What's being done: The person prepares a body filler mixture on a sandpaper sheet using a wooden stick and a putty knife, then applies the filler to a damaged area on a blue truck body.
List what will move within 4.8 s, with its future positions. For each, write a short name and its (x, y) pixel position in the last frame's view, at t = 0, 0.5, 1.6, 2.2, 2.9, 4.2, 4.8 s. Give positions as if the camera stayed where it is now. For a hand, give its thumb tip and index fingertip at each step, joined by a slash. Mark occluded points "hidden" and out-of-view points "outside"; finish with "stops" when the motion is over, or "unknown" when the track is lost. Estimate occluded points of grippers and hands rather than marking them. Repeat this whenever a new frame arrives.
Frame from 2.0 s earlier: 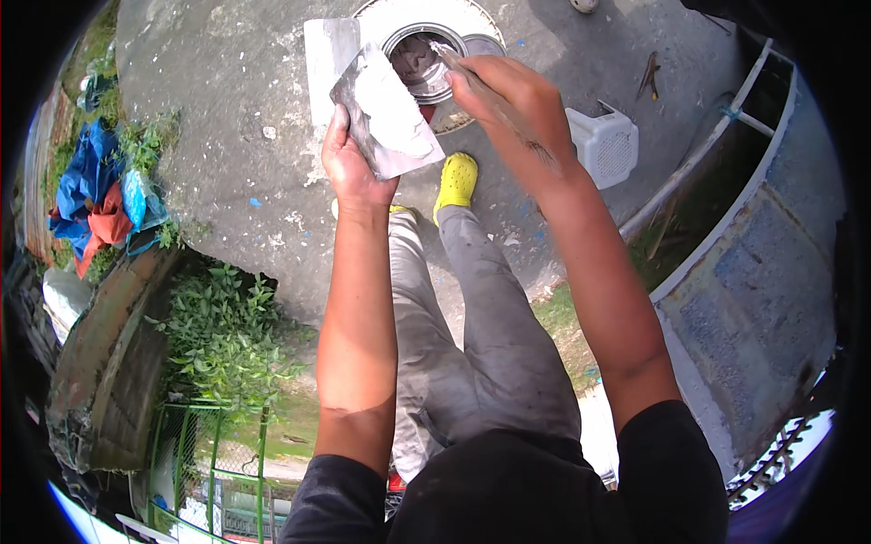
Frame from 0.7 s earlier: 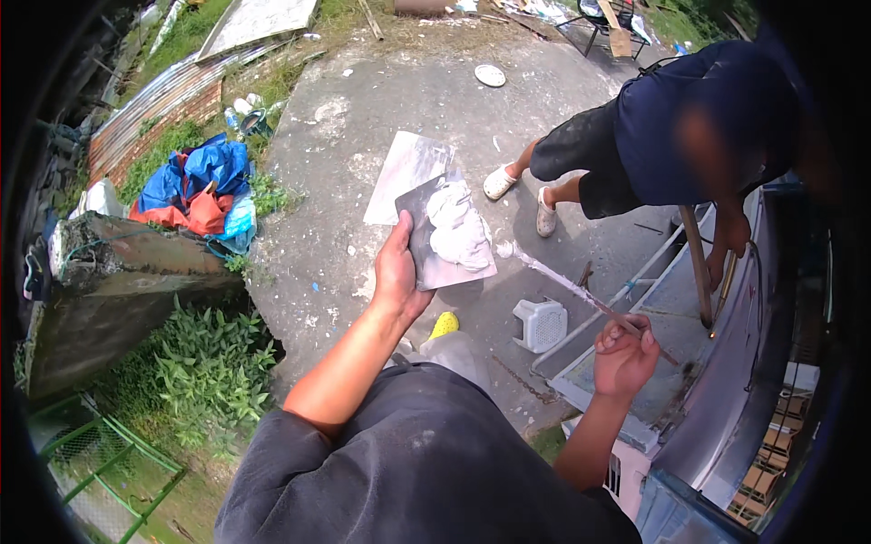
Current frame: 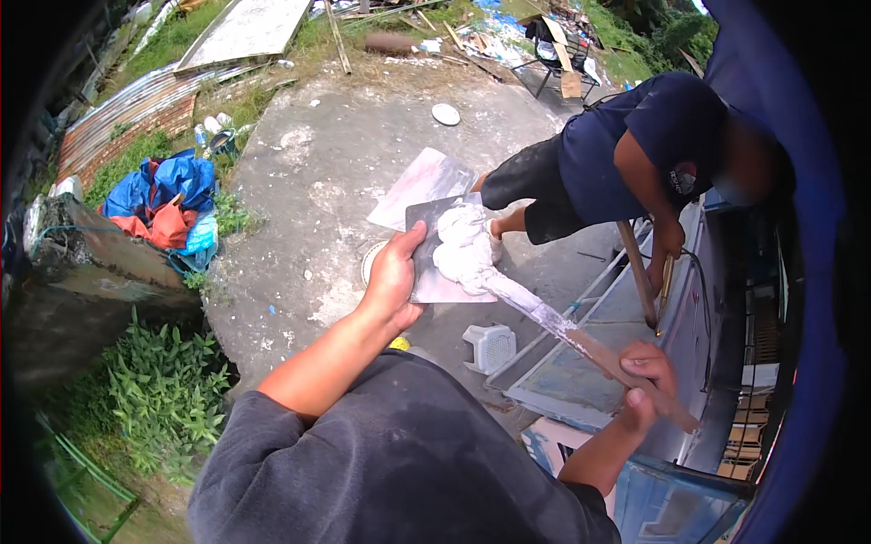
wooden stick: (585, 347) (576, 379) (462, 263) (448, 261) stops
metal putty blade with white filler: (453, 250) (431, 247) (364, 312) (392, 298) (390, 294) stops
bare metal putty blade: (421, 185) (376, 190) (361, 261) (403, 260) (401, 259) (399, 252) (394, 256)
left hand: (422, 222)/(445, 221) (388, 233)/(404, 220) (361, 284)/(367, 290) (394, 273)/(394, 284) (394, 269)/(390, 275) (395, 267)/(391, 268) (391, 269)/(387, 267)
right hand: (630, 397)/(630, 368) (581, 422)/(602, 387) (461, 263)/(454, 268) (438, 266)/(435, 272) (438, 263)/(435, 267) (407, 312)/(404, 311) (398, 300)/(397, 302)

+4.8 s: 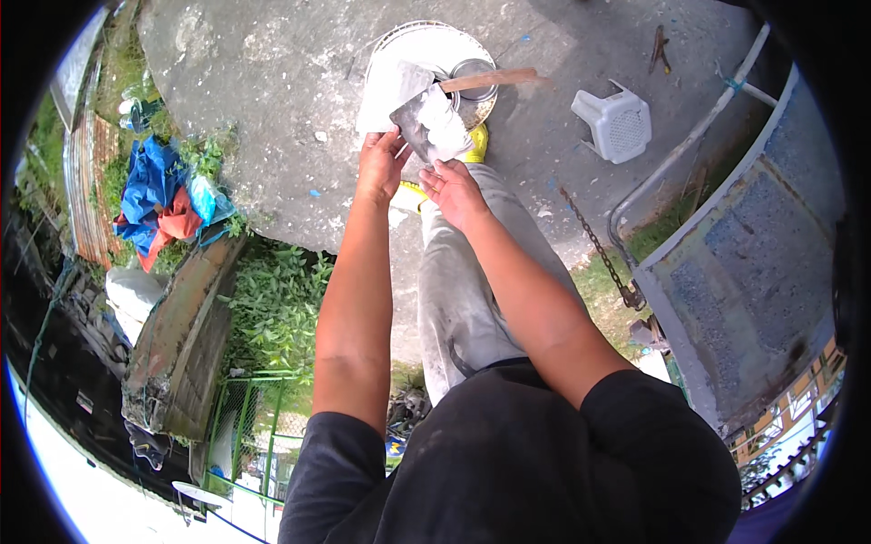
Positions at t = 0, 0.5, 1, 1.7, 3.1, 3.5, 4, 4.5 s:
metal putty blade with white filler: (433, 126) (465, 161) (433, 90) (422, 102) (414, 105) stops
bare metal putty blade: (391, 95) (354, 105) (371, 115) hidden hidden hidden hidden hidden
red hardener tube: hidden hidden hidden hidden hidden hidden (442, 235) (448, 341)
left hand: (396, 126)/(392, 117) (353, 138)/(342, 120) (356, 130)/(357, 117) (377, 101)/(380, 94) (401, 229)/(400, 224) (436, 236)/(436, 230) (419, 274)/(404, 257) (439, 358)/(433, 350)
right hand: (436, 164)/(438, 163) (487, 188)/(478, 179) (509, 81)/(491, 65) (442, 63)/(434, 65) (453, 135)/(461, 121) (440, 120)/(460, 104) (460, 245)/(472, 238) (461, 353)/(453, 346)

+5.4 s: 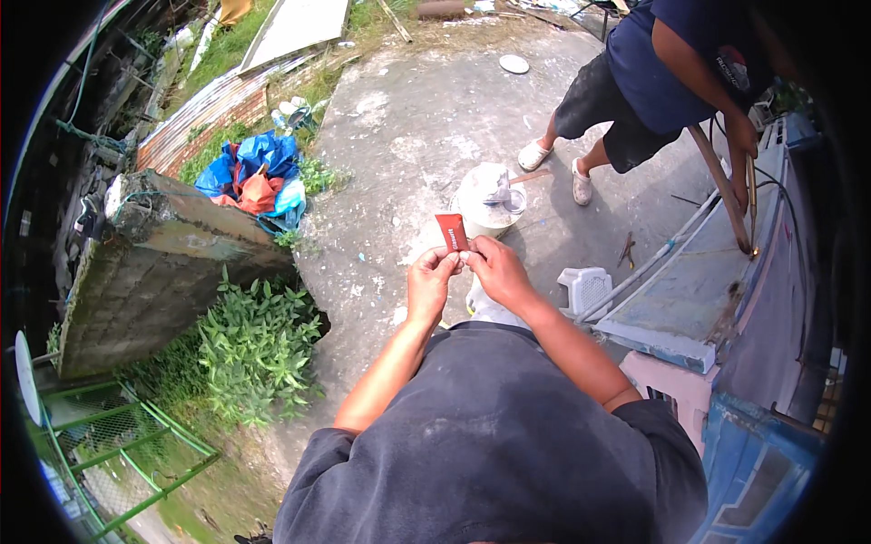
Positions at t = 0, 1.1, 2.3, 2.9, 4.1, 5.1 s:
red hardener tube: (453, 233) (457, 250) (357, 304) (376, 303) (429, 282) (439, 274)
left hand: (455, 255)/(459, 251) (453, 284)/(459, 291) (374, 328)/(379, 328) (384, 328)/(375, 321) (437, 300)/(437, 303) (444, 286)/(445, 282)
right hand: (466, 256)/(476, 256) (464, 278)/(468, 286) (380, 322)/(374, 319) (388, 312)/(386, 312) (445, 298)/(446, 301) (451, 284)/(453, 288)

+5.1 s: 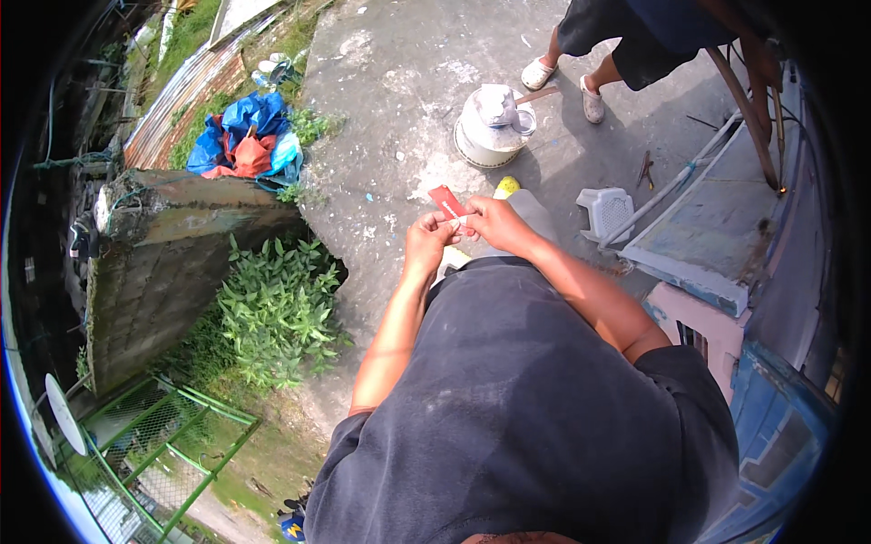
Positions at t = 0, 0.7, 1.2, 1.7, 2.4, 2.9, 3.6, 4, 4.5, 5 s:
red hardener tube: (450, 208) (495, 138) (498, 132) (498, 127) (495, 124) (489, 128) (492, 128) (493, 132) (488, 125) (486, 114)
left hand: (458, 221)/(458, 217) (496, 146)/(497, 150) (496, 134)/(495, 135) (497, 127)/(496, 130) (490, 120)/(489, 123) (488, 123)/(486, 124) (489, 122)/(488, 126) (490, 126)/(488, 129) (486, 120)/(483, 124) (486, 109)/(482, 112)
right hand: (465, 217)/(468, 221) (501, 147)/(506, 155) (502, 135)/(502, 141) (500, 127)/(500, 134) (495, 122)/(490, 127) (490, 127)/(487, 132) (494, 123)/(491, 130) (495, 128)/(492, 133) (489, 122)/(486, 129) (488, 111)/(484, 117)

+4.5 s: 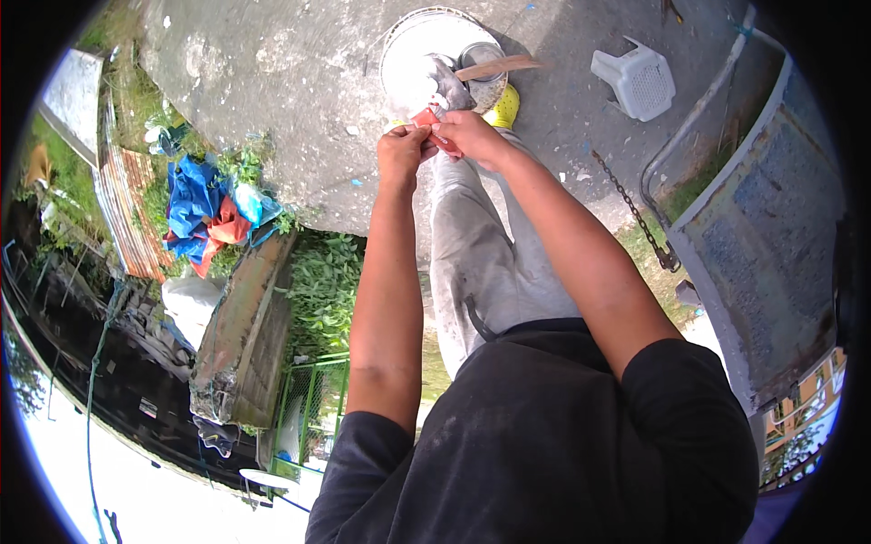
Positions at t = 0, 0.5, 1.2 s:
red hardener tube: (435, 131) (422, 115) (427, 126)
left hand: (428, 124)/(426, 130) (416, 109)/(414, 115) (421, 121)/(419, 126)
right hand: (434, 125)/(436, 138) (422, 109)/(422, 121) (427, 125)/(426, 133)

